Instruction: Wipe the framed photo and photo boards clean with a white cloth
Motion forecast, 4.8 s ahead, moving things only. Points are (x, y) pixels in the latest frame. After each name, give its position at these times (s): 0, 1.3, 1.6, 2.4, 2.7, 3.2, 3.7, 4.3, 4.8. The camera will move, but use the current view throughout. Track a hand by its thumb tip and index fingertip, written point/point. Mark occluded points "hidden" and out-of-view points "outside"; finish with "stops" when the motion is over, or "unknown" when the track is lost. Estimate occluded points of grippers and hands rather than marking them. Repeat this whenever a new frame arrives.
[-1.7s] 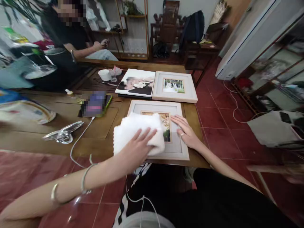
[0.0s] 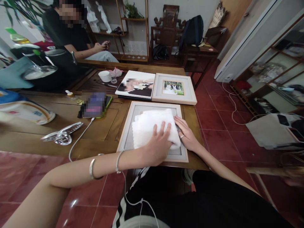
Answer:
white cleaning cloth: (156, 130) (147, 111) (163, 108) (114, 135) (116, 142) (132, 105) (134, 148) (140, 113) (143, 144)
left hand: (164, 151)/(171, 144) (151, 122)/(157, 121) (165, 118)/(172, 119) (118, 150)/(131, 150) (114, 159)/(131, 156) (136, 116)/(142, 115) (137, 174)/(150, 163) (145, 127)/(151, 126) (148, 166)/(158, 160)

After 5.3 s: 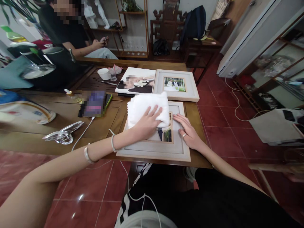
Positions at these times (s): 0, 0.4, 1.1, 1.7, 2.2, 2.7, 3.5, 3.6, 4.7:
white cleaning cloth: (148, 111) (153, 150) (159, 130) (123, 134) (137, 109) (161, 106) (120, 135) (117, 148) (118, 147)
left hand: (154, 126)/(160, 122) (159, 181)/(165, 169) (167, 153)/(172, 149) (124, 153)/(131, 156) (144, 120)/(149, 114) (163, 117)/(171, 116) (128, 150)/(137, 147) (125, 166)/(136, 162) (124, 170)/(134, 167)
right hand: (179, 128)/(172, 117) (179, 129)/(173, 117) (180, 129)/(177, 114) (181, 129)/(176, 114) (180, 129)/(175, 115) (179, 129)/(173, 118) stops

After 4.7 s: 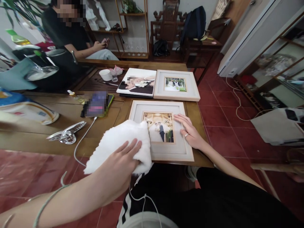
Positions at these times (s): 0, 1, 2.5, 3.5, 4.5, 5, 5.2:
white cleaning cloth: (121, 147) (132, 144) (145, 113) (154, 118) (132, 136) (127, 107) (142, 89)
left hand: (126, 169)/(136, 166) (137, 170)/(148, 167) (154, 127)/(160, 122) (164, 134)/(168, 129) (131, 158)/(139, 160) (130, 121)/(134, 122) (141, 107)/(149, 104)

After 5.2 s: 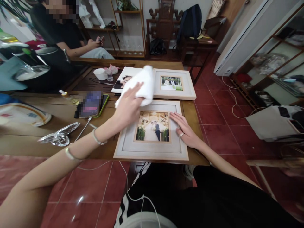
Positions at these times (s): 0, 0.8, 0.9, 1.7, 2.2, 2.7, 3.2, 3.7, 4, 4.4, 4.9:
white cleaning cloth: (137, 89) (136, 103) (127, 103) (122, 136) (132, 106) (137, 147) (138, 107) (146, 147) (148, 115) (155, 124) (139, 140)
left hand: (136, 107)/(144, 104) (139, 111)/(142, 114) (131, 110)/(135, 114) (126, 156)/(138, 149) (141, 120)/(143, 118) (145, 171)/(151, 167) (151, 121)/(152, 114) (158, 172)/(163, 161) (159, 130)/(162, 123) (166, 142)/(170, 135) (145, 164)/(150, 157)

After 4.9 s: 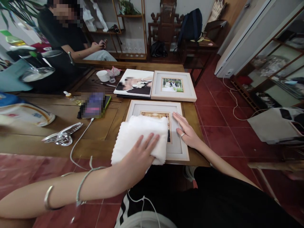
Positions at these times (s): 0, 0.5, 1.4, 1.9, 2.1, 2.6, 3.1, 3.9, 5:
white cleaning cloth: (141, 140) (133, 114) (137, 110) (123, 145) (127, 135) (134, 110) (133, 144) (144, 123) (157, 126)
left hand: (146, 164)/(151, 157) (139, 126)/(143, 123) (144, 118)/(147, 119) (128, 160)/(134, 160) (129, 150)/(137, 150) (142, 122)/(144, 118) (139, 169)/(143, 162) (154, 139)/(157, 134) (168, 146)/(170, 140)

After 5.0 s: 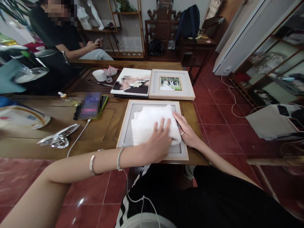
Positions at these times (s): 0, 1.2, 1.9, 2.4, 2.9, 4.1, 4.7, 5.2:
white cleaning cloth: (155, 125) (152, 101) (130, 106) (125, 147) (131, 105) (137, 106) (144, 140) (147, 110)
left hand: (167, 146)/(169, 139) (153, 113)/(159, 113) (134, 113)/(138, 116) (134, 168)/(140, 164) (148, 118)/(143, 114) (152, 118)/(151, 115) (152, 161)/(157, 157) (157, 124)/(161, 120)

